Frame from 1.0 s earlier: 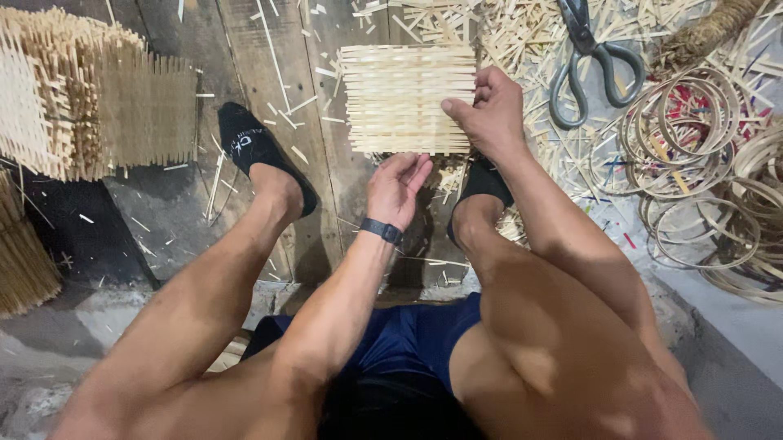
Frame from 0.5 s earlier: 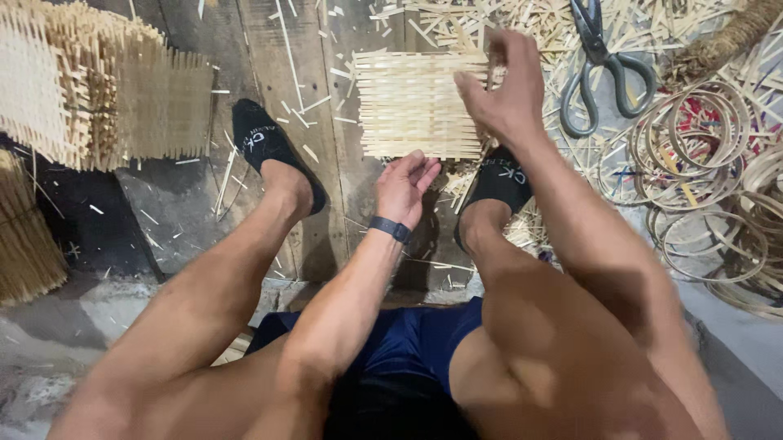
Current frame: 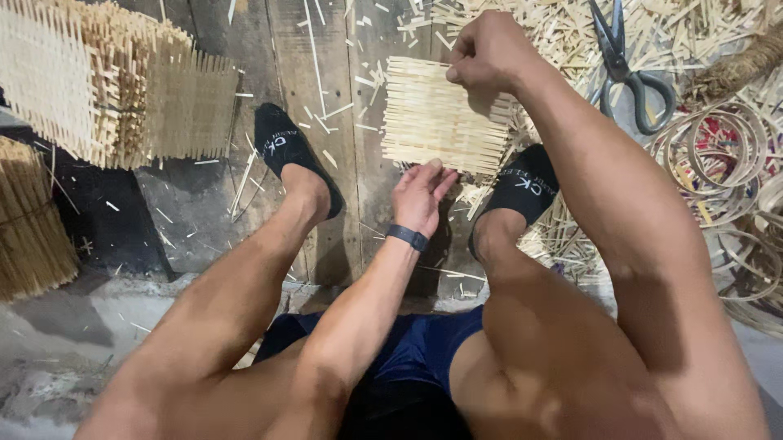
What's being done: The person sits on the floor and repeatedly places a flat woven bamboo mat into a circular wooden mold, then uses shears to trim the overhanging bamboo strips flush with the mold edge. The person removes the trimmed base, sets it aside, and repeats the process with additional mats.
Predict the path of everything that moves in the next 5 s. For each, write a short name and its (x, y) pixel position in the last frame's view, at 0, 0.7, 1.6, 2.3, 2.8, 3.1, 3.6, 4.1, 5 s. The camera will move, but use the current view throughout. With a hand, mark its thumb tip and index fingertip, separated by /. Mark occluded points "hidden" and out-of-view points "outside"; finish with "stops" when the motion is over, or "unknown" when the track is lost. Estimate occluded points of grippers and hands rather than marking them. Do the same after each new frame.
flat woven bamboo mat: (447, 116) (431, 125) (456, 148) stops
round bamboo ring mold: hidden hidden (571, 165) (533, 177) (477, 84) (487, 127) (455, 104) (447, 111) (450, 113)
left hand: (435, 165)/(430, 165) (426, 172)/(424, 173) (528, 96)/(545, 98) (483, 52)/(475, 121) (373, 24)/(387, 65) (429, 46)/(430, 88) (401, 47)/(401, 70) (403, 97)/(402, 79) (413, 98)/(404, 86)
right hand: (455, 76)/(460, 65) (462, 79)/(477, 53) (581, 238)/(599, 203) unknown

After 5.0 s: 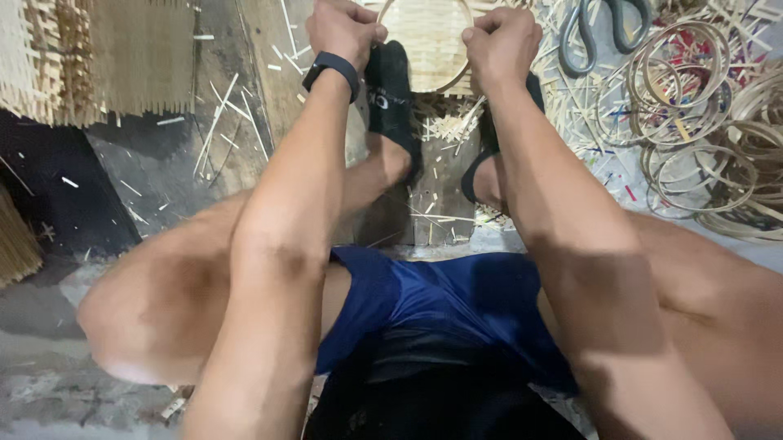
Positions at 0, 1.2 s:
left hand: (384, 24)/(374, 12) outside
right hand: (469, 27)/(479, 22) (416, 98)/(413, 119)

